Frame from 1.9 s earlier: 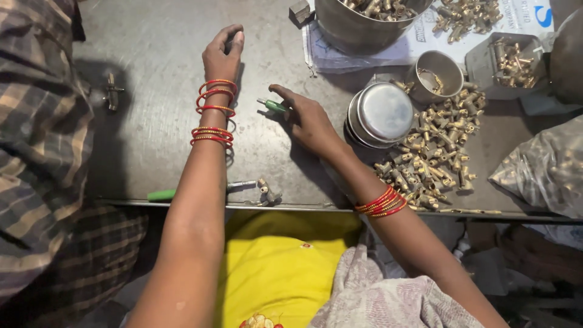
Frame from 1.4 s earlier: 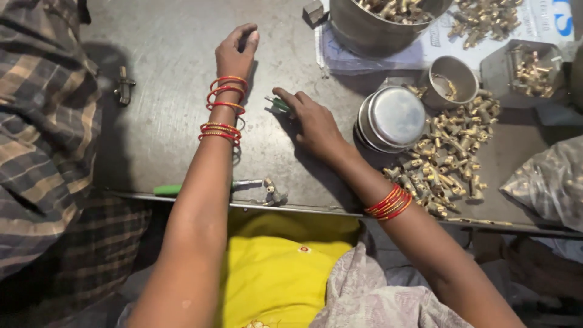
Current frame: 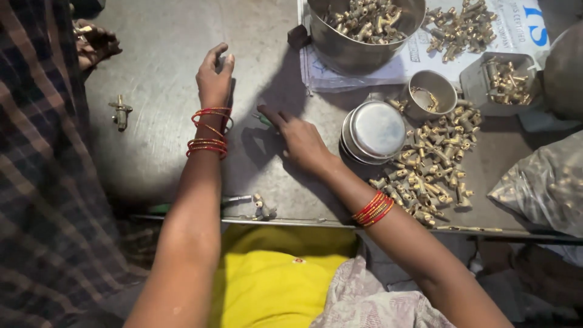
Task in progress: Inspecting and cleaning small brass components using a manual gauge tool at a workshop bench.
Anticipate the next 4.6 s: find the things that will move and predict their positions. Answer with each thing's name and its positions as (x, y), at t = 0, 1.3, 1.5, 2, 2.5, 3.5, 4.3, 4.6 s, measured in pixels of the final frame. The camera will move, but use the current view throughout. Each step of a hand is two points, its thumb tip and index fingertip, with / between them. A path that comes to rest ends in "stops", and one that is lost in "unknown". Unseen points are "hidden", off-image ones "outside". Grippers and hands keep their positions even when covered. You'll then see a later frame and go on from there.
left hand: (231, 56)/(223, 45) (231, 61)/(227, 49) (231, 62)/(228, 50) (229, 63)/(229, 52) (231, 64)/(231, 54) (222, 64)/(218, 54) outside/(177, 25) unknown

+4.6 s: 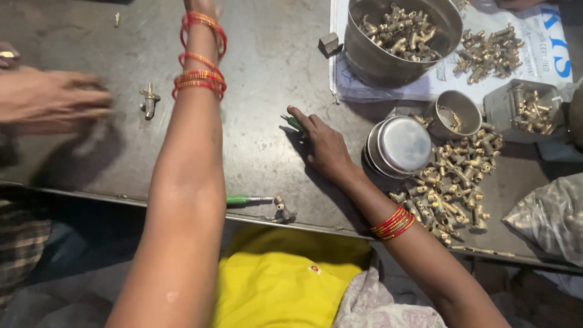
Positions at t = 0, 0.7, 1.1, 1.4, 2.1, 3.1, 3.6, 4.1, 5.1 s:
short green-handled gauge tool: (295, 123) (297, 127) (297, 128) (297, 130) (294, 130) (293, 138) stops

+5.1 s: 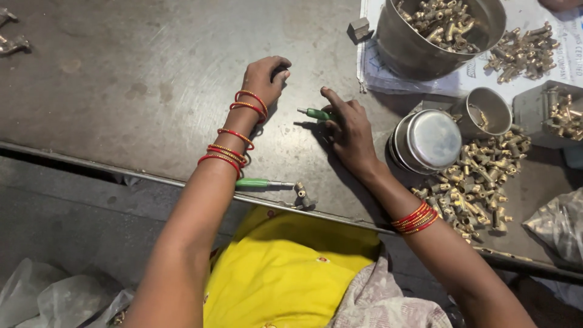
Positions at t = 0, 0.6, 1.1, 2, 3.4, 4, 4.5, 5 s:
left hand: (287, 72)/(288, 64) (286, 71)/(287, 64) (287, 71)/(288, 63) (287, 71)/(286, 61) (204, 29)/(220, 24) (229, 27)/(257, 29) (278, 50)/(281, 55) (284, 62)/(282, 58)

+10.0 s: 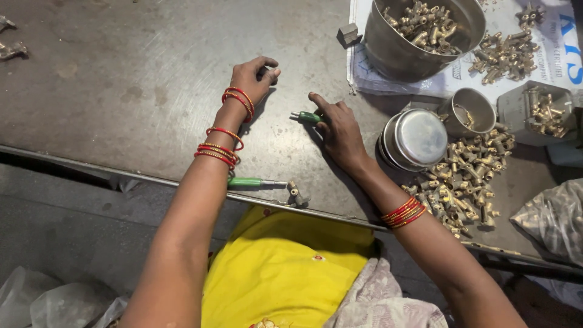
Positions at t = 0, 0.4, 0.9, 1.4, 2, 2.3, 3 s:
short green-handled gauge tool: (309, 117) (309, 117) (311, 115) (311, 116) (310, 115) (311, 117) (323, 113)
right hand: (318, 124)/(312, 93) (318, 124)/(314, 92) (318, 123)/(314, 93) (319, 124)/(312, 94) (319, 124)/(313, 94) (320, 125)/(312, 94) (320, 124)/(323, 86)

